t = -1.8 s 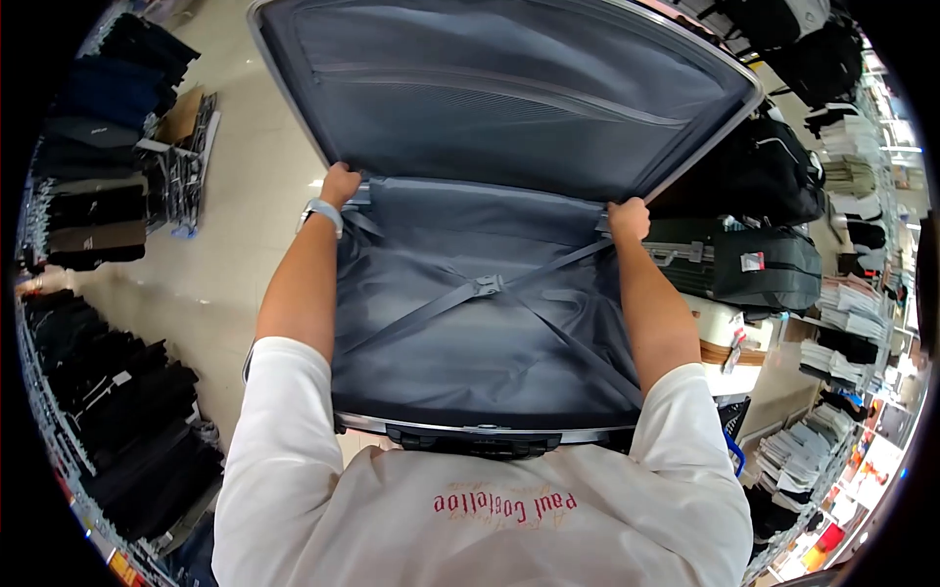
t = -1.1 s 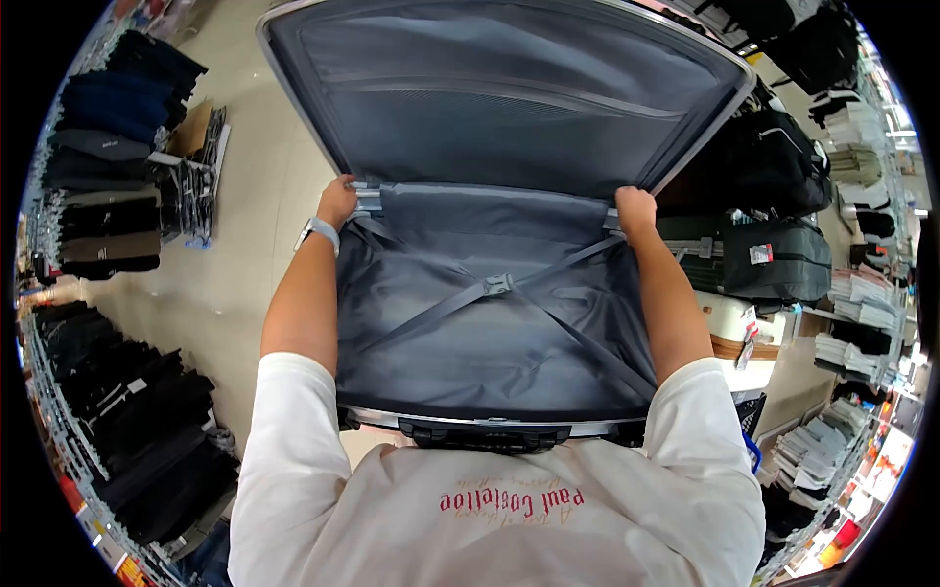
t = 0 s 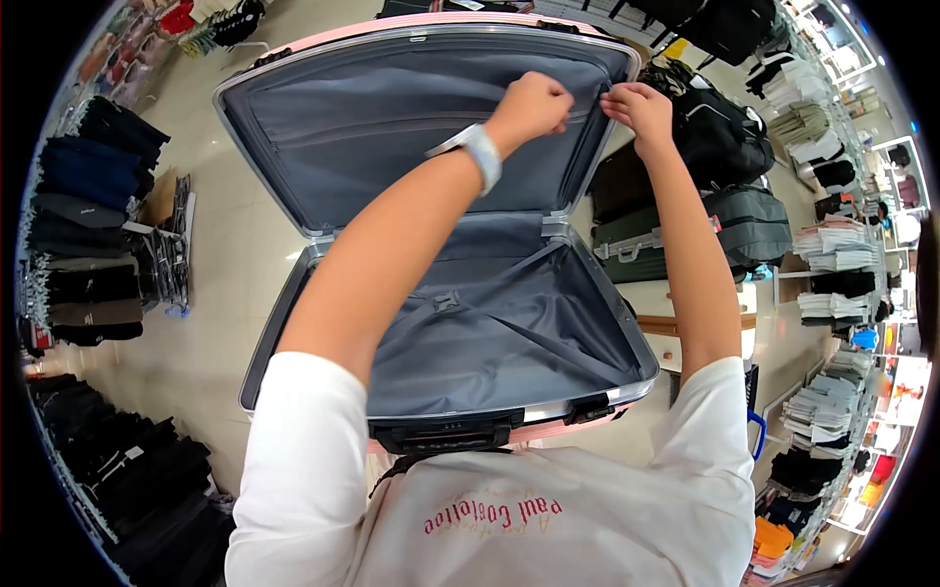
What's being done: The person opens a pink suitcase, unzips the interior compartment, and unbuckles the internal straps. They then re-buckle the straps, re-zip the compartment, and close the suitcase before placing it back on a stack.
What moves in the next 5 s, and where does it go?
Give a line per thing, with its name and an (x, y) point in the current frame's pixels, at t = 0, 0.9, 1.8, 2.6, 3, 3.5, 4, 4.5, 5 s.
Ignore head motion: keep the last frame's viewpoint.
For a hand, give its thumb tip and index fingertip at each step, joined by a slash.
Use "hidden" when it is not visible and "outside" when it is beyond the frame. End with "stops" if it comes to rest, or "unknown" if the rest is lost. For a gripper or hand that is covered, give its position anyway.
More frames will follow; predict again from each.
pink hard-shell suitcase with gray lining: (445, 254) (444, 253) (440, 253) (425, 252) (427, 247) (415, 246) (422, 248) (427, 251) (429, 247)
left hand: (572, 99)/(572, 108) (613, 90)/(615, 101) (559, 62)/(560, 62) (288, 92)/(285, 95) (285, 93)/(284, 98) (237, 133)/(234, 137) (237, 115)/(250, 131) (253, 166)/(261, 170) (308, 225)/(311, 237)
right hand: (614, 92)/(612, 90) (606, 109)/(607, 105) (601, 133)/(614, 135) (507, 144)/(542, 115) (386, 109)/(405, 82) (373, 208)/(383, 207) (369, 225)/(371, 228) (381, 238)/(381, 241) (447, 355)/(444, 349)

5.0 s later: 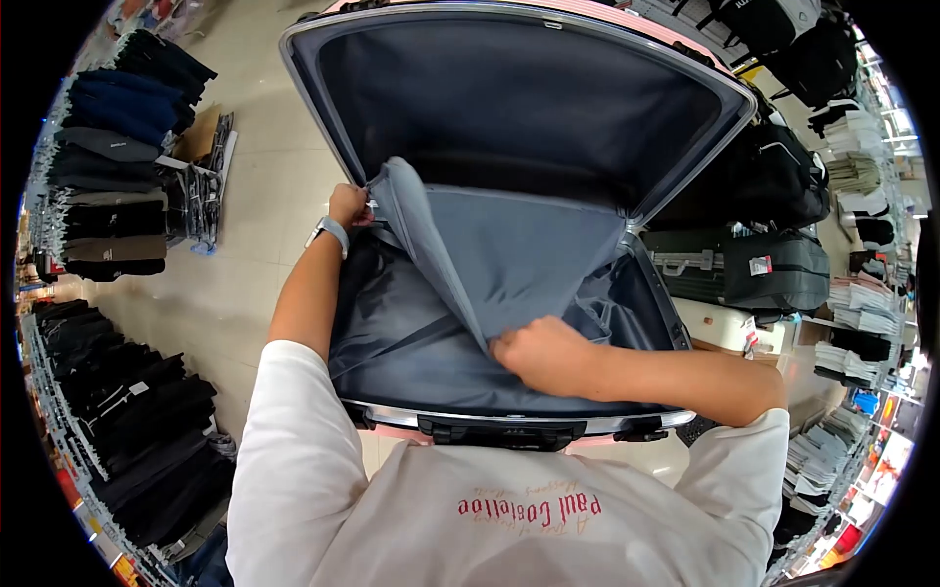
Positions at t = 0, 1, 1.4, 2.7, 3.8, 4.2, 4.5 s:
left hand: (367, 187)/(369, 200) (432, 224)/(429, 193) (443, 240)/(433, 204) (419, 189)/(411, 187) (374, 190)/(381, 187) (376, 182)/(385, 188) (380, 181)/(384, 183)
right hand: (519, 363)/(516, 357) (502, 391)/(455, 383) (512, 231)/(517, 203) unknown

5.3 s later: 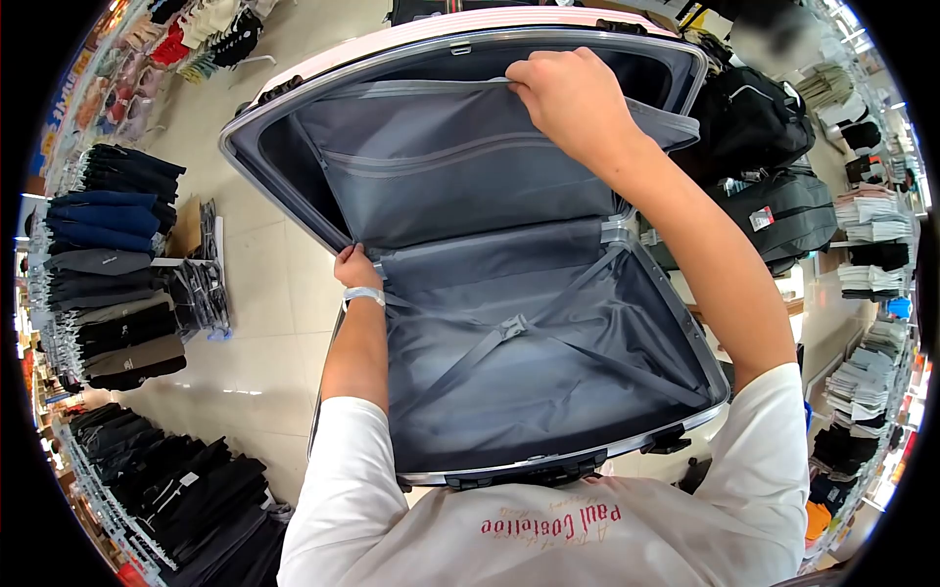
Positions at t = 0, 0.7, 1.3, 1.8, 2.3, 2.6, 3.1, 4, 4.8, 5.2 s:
pink hard-shell suitcase with gray lining: (502, 273) (499, 272) (506, 283) (512, 292) (516, 285) (514, 285) (516, 284) (500, 292) (494, 284) (496, 272)
left hand: (362, 245)/(358, 246) (361, 240)/(366, 238) (264, 181)/(277, 187) (401, 88)/(404, 95) (405, 106)/(397, 101) (356, 107)/(350, 92) (342, 100)/(335, 98) (328, 107)/(317, 102) (323, 181)/(314, 172) (347, 425)/(343, 404)
right hand: (527, 84)/(526, 89) (522, 93)/(514, 96) (512, 96)/(485, 93) (444, 140)/(409, 93) (419, 117)/(392, 95) (403, 98)/(394, 95) (539, 80)/(516, 77) (692, 85)/(676, 78) (621, 219)/(617, 205) (616, 217)/(609, 207)

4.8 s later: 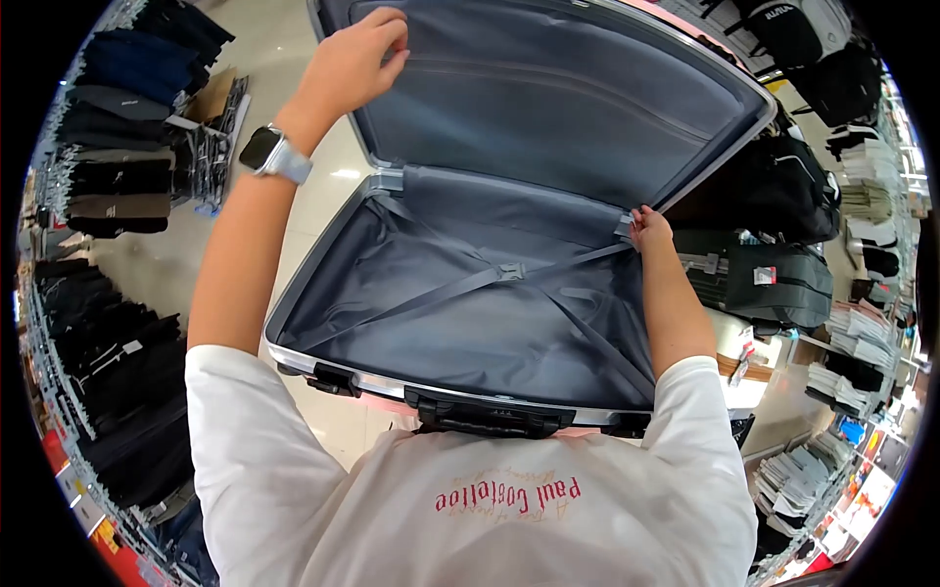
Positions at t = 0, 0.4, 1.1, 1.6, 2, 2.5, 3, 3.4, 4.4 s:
pink hard-shell suitcase with gray lining: (511, 223) (506, 223) (522, 266) (548, 284) (537, 266) (513, 243) (480, 236) (483, 232) (494, 251)
left hand: (403, 55)/(397, 45) (327, 300)/(330, 278) (345, 361)/(344, 364) (323, 332)/(336, 348) (325, 341)/(334, 358) (339, 375)/(335, 372) (319, 359)/(335, 370) (336, 382)/(339, 371) unknown
right hand: (642, 218)/(642, 204) (637, 215)/(633, 204) (648, 337)/(642, 317) (617, 449)/(626, 415) (615, 438)/(625, 421) (612, 460)/(613, 426) (616, 452)/(608, 421) (621, 412)/(609, 381) (485, 364)/(481, 337)

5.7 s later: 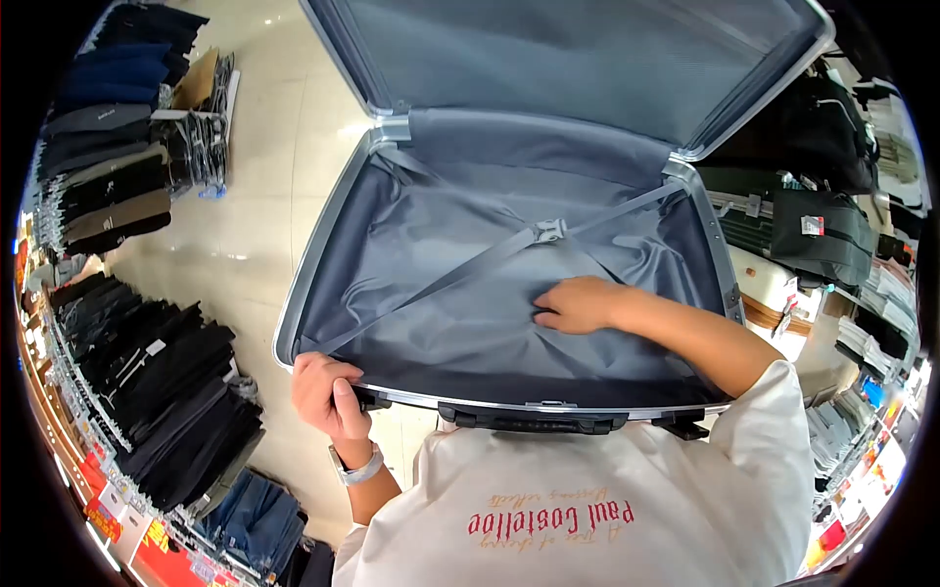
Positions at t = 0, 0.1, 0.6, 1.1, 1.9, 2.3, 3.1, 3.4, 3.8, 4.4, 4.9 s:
pink hard-shell suitcase with gray lining: (539, 181) (551, 180) (595, 191) (544, 174) (588, 198) (584, 188) (544, 176) stops
left hand: (350, 376)/(357, 377) (350, 375)/(356, 375) (367, 401)/(351, 383) (249, 369)/(249, 332) (256, 318)/(265, 282) (243, 302)/(271, 277) (534, 245)/(524, 212) (533, 247)/(513, 242) (516, 231)/(485, 217) (415, 178)/(398, 154) (446, 145)/(427, 150)
right hand: (539, 315)/(549, 304) (577, 297)/(594, 291) unknown

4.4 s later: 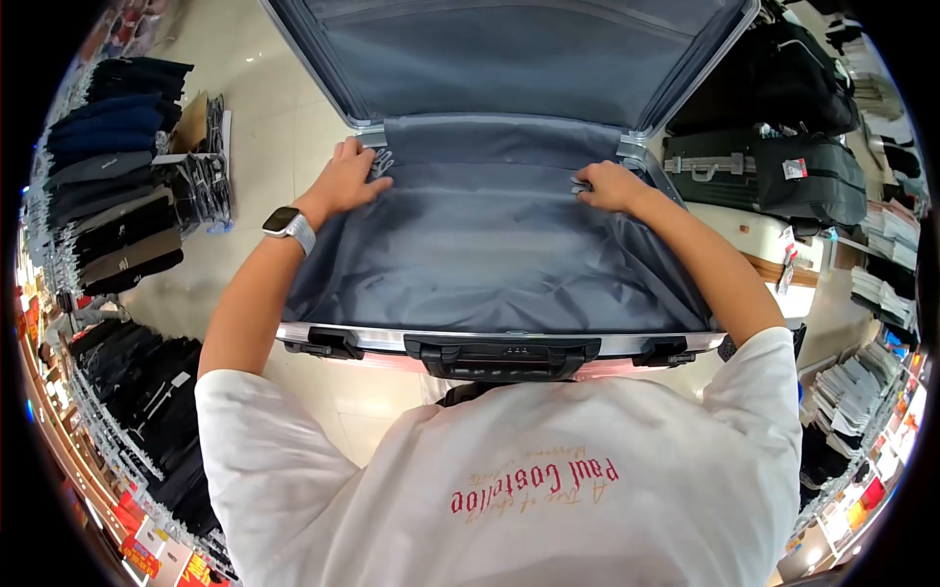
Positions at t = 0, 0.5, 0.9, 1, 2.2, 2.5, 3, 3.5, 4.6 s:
pink hard-shell suitcase with gray lining: (499, 158) (492, 160) (501, 157) (504, 157) (520, 157) stops
left hand: (388, 179)/(373, 162) (408, 146)/(395, 154) (438, 202)/(437, 192) (445, 204)/(442, 188) (573, 194)/(569, 198) (577, 199)/(573, 203) (577, 202)/(576, 206) (565, 187)/(568, 195) (584, 198)/(598, 192)
right hand: (583, 196)/(580, 183) (615, 149)/(616, 147) (587, 204)/(578, 179) (585, 212)/(576, 184) (602, 208)/(604, 218) (598, 186)/(592, 207) (615, 192)/(601, 192) (614, 198)/(611, 204) (606, 209)/(617, 209)

